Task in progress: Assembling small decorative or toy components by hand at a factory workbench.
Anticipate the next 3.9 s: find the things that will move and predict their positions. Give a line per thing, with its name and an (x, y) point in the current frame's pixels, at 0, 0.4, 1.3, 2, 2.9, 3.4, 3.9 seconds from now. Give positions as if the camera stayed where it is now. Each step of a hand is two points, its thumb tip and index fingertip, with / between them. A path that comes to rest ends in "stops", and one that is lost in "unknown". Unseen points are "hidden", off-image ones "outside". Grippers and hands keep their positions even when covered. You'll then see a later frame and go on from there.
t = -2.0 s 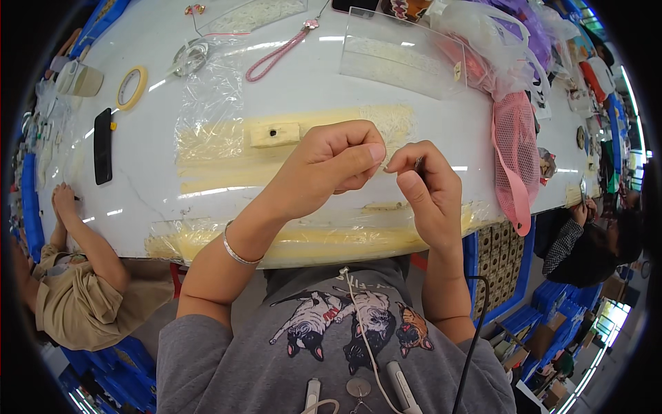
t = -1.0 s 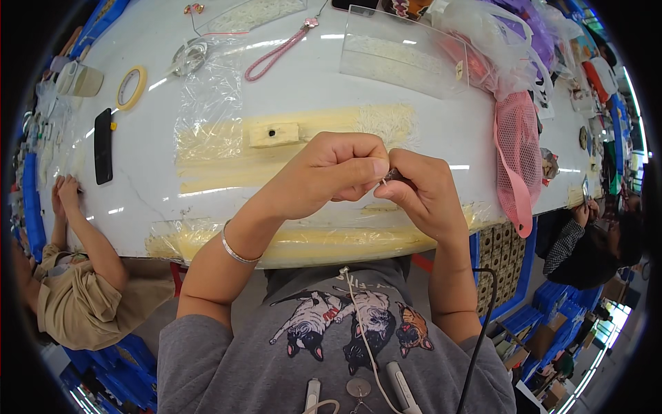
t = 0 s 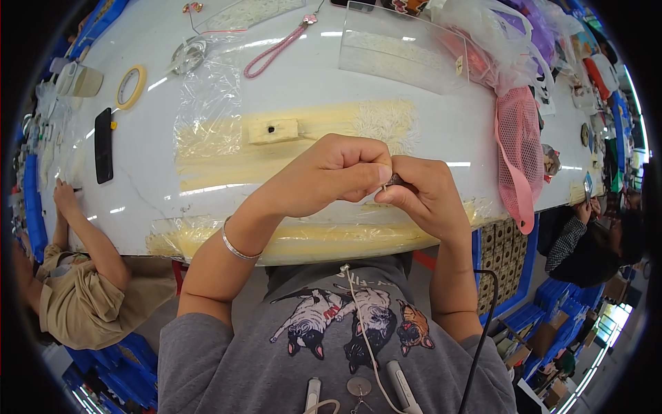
small metal blade tool: (395, 180) (394, 180) (379, 133) (426, 145) (398, 164) (398, 167) (394, 171)
tiny white plastic piece: hidden hidden hidden (386, 150) (385, 172) (386, 174) (385, 178)
left hand: (388, 172)/(373, 188) (388, 167)/(371, 185) (327, 94)/(318, 117) (375, 137)/(369, 158) (381, 153)/(373, 177) (382, 157)/(375, 182) (385, 161)/(374, 184)
right hand: (371, 199)/(394, 188) (370, 197)/(389, 185) (366, 149)/(376, 144) (401, 155)/(399, 145) (374, 181)/(388, 168) (375, 183)/(388, 175) (376, 181)/(391, 180)

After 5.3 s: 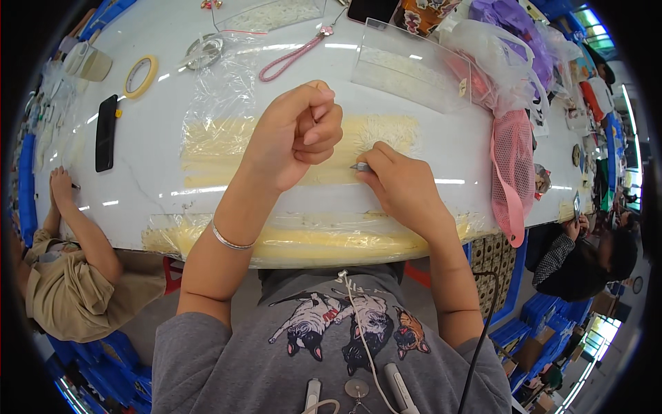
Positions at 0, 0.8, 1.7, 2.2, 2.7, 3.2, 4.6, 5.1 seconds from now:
small metal blade tool: (361, 167) (428, 171) (403, 179) (402, 186) (442, 182) (446, 174) (409, 178) (410, 172)
tiny white plastic piece: hidden (397, 171) (396, 183) (397, 190) hidden hidden hidden hidden
left hand: (326, 91)/(311, 117) (393, 155)/(382, 175) (397, 164)/(388, 187) (401, 173)/(389, 194) (384, 153)/(371, 170) (434, 50)/(421, 60) (312, 143)/(330, 149) (323, 178)/(339, 187)
right hand: (364, 175)/(370, 166) (406, 177)/(407, 172) (382, 189)/(395, 186) (383, 197)/(397, 195) (420, 174)/(424, 169) (441, 170)/(439, 161) (401, 177)/(410, 179) (402, 175)/(409, 176)

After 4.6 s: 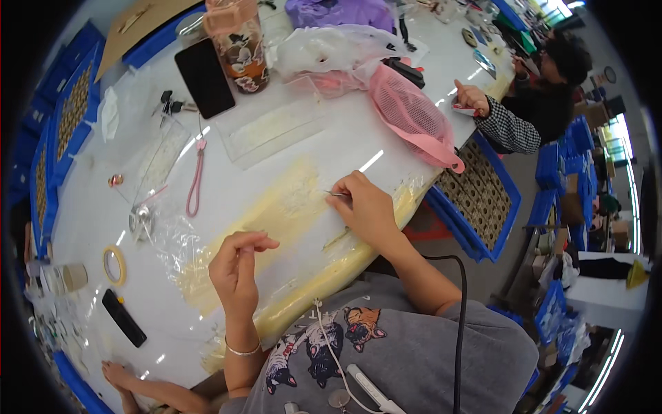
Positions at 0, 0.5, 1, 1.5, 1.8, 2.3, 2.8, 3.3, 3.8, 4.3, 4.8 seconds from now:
small metal blade tool: (338, 195) (334, 191) (324, 212) (348, 196) (352, 190) (364, 211) (367, 183) (339, 195) (338, 206) (339, 209) (341, 211)
tiny white plastic piece: hidden hidden hidden (323, 216) (319, 210) (319, 207) (318, 203) (323, 215) (331, 220) (335, 222) (336, 222)
left hand: (248, 243)/(262, 236) (274, 254)/(289, 251) (285, 248)/(291, 238) (320, 223)/(318, 214) (315, 217)/(311, 215) (305, 208)/(314, 208) (308, 207)/(317, 209) (308, 218)/(318, 222) (315, 219)/(323, 223) (321, 219)/(329, 225) (324, 218)/(329, 225)
right hand: (332, 199)/(340, 194) (330, 198)/(336, 195) (322, 215)/(324, 210) (331, 217)/(333, 210) (328, 212)/(331, 206) (322, 206)/(314, 196) (327, 204)/(322, 196) (343, 195)/(325, 202) (330, 230)/(335, 214) (330, 232)/(341, 218) (334, 235)/(348, 218)

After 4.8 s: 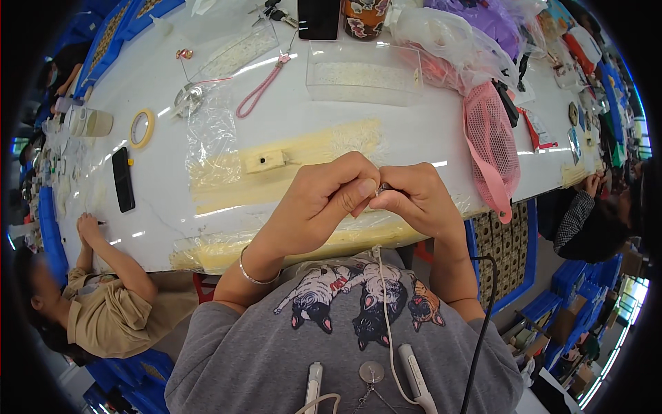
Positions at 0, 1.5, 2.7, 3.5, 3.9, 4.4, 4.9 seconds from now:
small metal blade tool: (385, 187) (382, 186) (390, 176) (347, 175) (347, 183) (382, 169) (363, 176)
left hand: (368, 182)/(368, 193) (367, 185)/(365, 193) (319, 165)/(313, 181) (320, 175)/(317, 189) (320, 181)/(320, 193) (339, 179)/(340, 186) (342, 186)/(339, 192)
right hand: (367, 204)/(387, 198) (364, 201)/(388, 194) (383, 183)/(387, 175) (349, 185)/(358, 176) (349, 191)/(358, 184) (373, 179)/(379, 172) (359, 183)/(364, 176)

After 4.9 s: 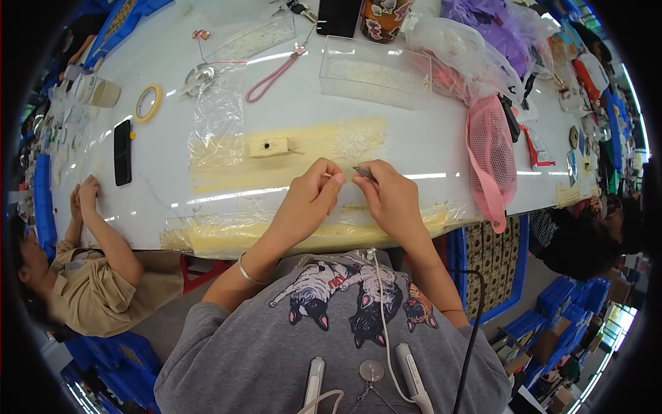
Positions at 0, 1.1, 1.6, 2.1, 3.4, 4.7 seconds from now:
small metal blade tool: (364, 172) (385, 186) (377, 193) (377, 194) (373, 166) (379, 201)
tiny white plastic piece: (328, 175) (362, 188) (368, 197) (367, 199) hidden hidden
left hand: (343, 179)/(339, 185) (354, 175)/(354, 194) (362, 182)/(355, 205) (364, 187)/(354, 205) (327, 166)/(313, 175) (359, 199)/(360, 212)
right hand: (360, 178)/(365, 172) (373, 192)/(372, 192) (359, 205)/(370, 198) (359, 206)/(374, 200) (372, 172)/(378, 165) (363, 214)/(373, 208)

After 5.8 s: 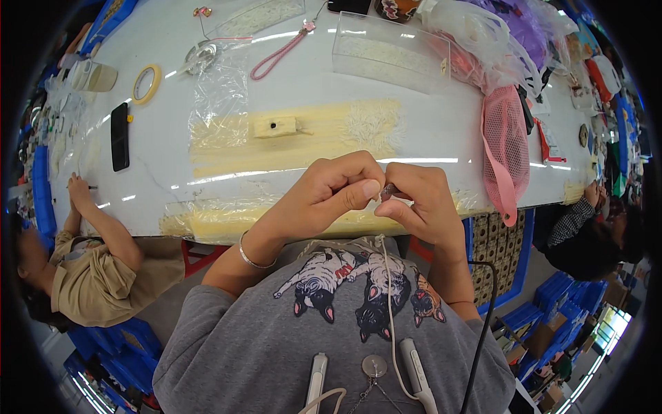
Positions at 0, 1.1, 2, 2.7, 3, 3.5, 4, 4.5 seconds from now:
small metal blade tool: (389, 190) (387, 186) (395, 186) (401, 187) (414, 200) (417, 174) (381, 146) (391, 163)
left hand: (375, 188)/(370, 197) (375, 183)/(373, 191) (381, 182)/(380, 192) (379, 185)/(377, 195) (376, 179)/(374, 189) (354, 163)/(349, 178) (348, 175)/(337, 184) (368, 162)/(364, 181)
right hand: (370, 208)/(391, 195) (368, 200)/(393, 191) (372, 201)/(393, 190) (372, 202)/(392, 196) (372, 197)/(387, 189) (390, 172)/(398, 166) (377, 153)/(386, 149) (380, 169)/(388, 160)

